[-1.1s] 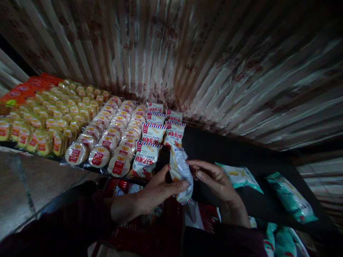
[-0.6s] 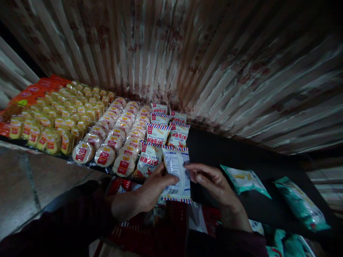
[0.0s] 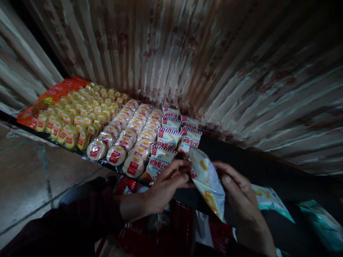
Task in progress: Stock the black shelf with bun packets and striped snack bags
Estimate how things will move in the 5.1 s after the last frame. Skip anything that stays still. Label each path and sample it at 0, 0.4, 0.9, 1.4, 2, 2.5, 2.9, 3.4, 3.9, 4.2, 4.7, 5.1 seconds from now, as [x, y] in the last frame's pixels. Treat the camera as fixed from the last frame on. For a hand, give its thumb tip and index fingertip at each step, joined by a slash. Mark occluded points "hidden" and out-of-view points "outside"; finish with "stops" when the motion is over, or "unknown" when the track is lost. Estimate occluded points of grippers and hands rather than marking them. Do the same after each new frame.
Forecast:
striped white shrimp snack bag: [207, 182] [197, 170] [198, 172] [198, 166] [193, 162] [192, 162] stops
left hand: [192, 177]/[192, 167] [189, 177]/[181, 159] [187, 184]/[186, 163] [189, 197]/[195, 171] [187, 193]/[191, 164] [187, 190]/[191, 165] [187, 193]/[190, 167] [187, 194]/[189, 168] stops
right hand: [220, 176]/[208, 166] [207, 183]/[194, 156] [201, 181]/[194, 161] [200, 171]/[195, 156] [196, 166]/[191, 156] [194, 167]/[190, 156] [194, 168]/[191, 158] [193, 167]/[191, 157] [199, 158]/[196, 152] [198, 157]/[196, 151] [210, 153]/[200, 148] [221, 148]/[203, 142]

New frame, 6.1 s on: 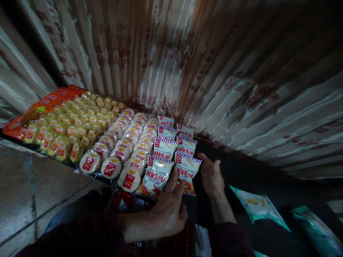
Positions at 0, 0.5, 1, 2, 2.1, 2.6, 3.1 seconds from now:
left hand: [183, 210]/[185, 181] [182, 212]/[185, 183] [183, 214]/[188, 185] [182, 212]/[189, 188] [182, 211]/[189, 188] [182, 210]/[187, 184] [182, 209]/[187, 184]
right hand: [218, 159]/[200, 154] [220, 161]/[203, 158] [219, 163]/[205, 162] [211, 169]/[201, 166] [208, 170]/[200, 166] [202, 169]/[197, 166] [201, 168]/[194, 166]

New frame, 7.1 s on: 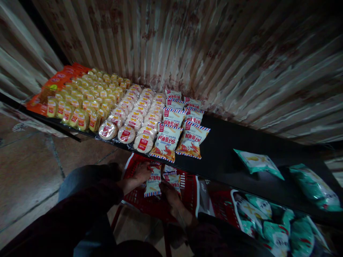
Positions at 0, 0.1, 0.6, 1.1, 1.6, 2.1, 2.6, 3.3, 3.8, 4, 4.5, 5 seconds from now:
striped white shrimp snack bag: [153, 181] [153, 180] [155, 186] [161, 197] [164, 203] [168, 198] [173, 191] [175, 173] [181, 172] [183, 166] [189, 152] [198, 151]
left hand: [150, 171]/[151, 167] [150, 171]/[151, 166] [156, 170]/[156, 169] [157, 184]/[157, 180] [162, 204]/[165, 199] [165, 196]/[171, 192] [167, 189]/[169, 185] [167, 171]/[172, 167] [171, 172]/[175, 166] [171, 166]/[175, 159] [180, 154]/[178, 147] [182, 150]/[187, 147]
right hand: [159, 183]/[158, 181] [159, 183]/[158, 180] [162, 180]/[160, 179] [166, 183]/[162, 182] [166, 183]/[162, 184] [175, 178]/[171, 183] [180, 170]/[179, 178] [193, 172]/[188, 169] [203, 160]/[197, 160] [205, 162]/[193, 155] [196, 169]/[188, 149] [203, 166]/[200, 145]

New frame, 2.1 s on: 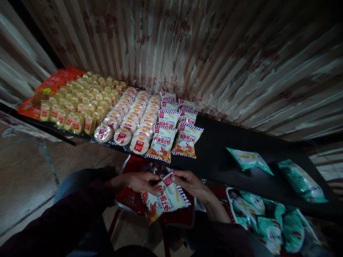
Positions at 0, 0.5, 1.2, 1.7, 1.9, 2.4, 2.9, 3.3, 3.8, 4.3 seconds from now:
striped white shrimp snack bag: [165, 198] [169, 191] [171, 173] [177, 172] [178, 165] [184, 152] [192, 150] [192, 152] [178, 157] [176, 154]
left hand: [161, 196]/[167, 192] [163, 189]/[166, 185] [163, 172]/[168, 167] [167, 172]/[171, 166] [167, 166]/[171, 159] [175, 154]/[173, 147] [177, 150]/[182, 147] [191, 160]/[184, 144] [189, 162]/[183, 150] [179, 149]/[180, 147]
right hand: [171, 178]/[167, 184] [175, 170]/[175, 178] [188, 171]/[184, 168] [197, 159]/[192, 159] [199, 160]/[188, 155] [190, 168]/[183, 149] [197, 164]/[194, 145] [202, 165]/[198, 146] [193, 166]/[189, 156] [192, 163]/[188, 158]

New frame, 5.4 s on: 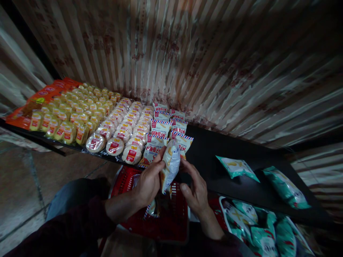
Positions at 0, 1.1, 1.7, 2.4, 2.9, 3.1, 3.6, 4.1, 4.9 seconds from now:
striped white shrimp snack bag: [170, 166] [185, 158] [192, 162] [186, 161] [183, 158] stops
left hand: [168, 160]/[170, 147] [178, 169]/[171, 148] [181, 179]/[179, 157] [176, 183]/[174, 158] [174, 182]/[173, 158] [174, 182]/[172, 157] [175, 186]/[174, 160] [175, 184]/[174, 158] [176, 180]/[174, 156]

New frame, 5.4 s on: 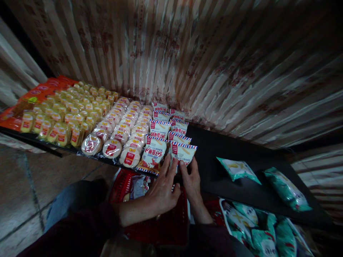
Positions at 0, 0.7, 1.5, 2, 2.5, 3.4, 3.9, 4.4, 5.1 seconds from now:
left hand: [176, 185]/[176, 158] [174, 187]/[176, 161] [171, 184]/[179, 162] [152, 178]/[160, 163] [157, 173]/[160, 155] [162, 163]/[162, 145] [159, 156]/[160, 140] [162, 154]/[160, 139] [170, 163]/[169, 147]

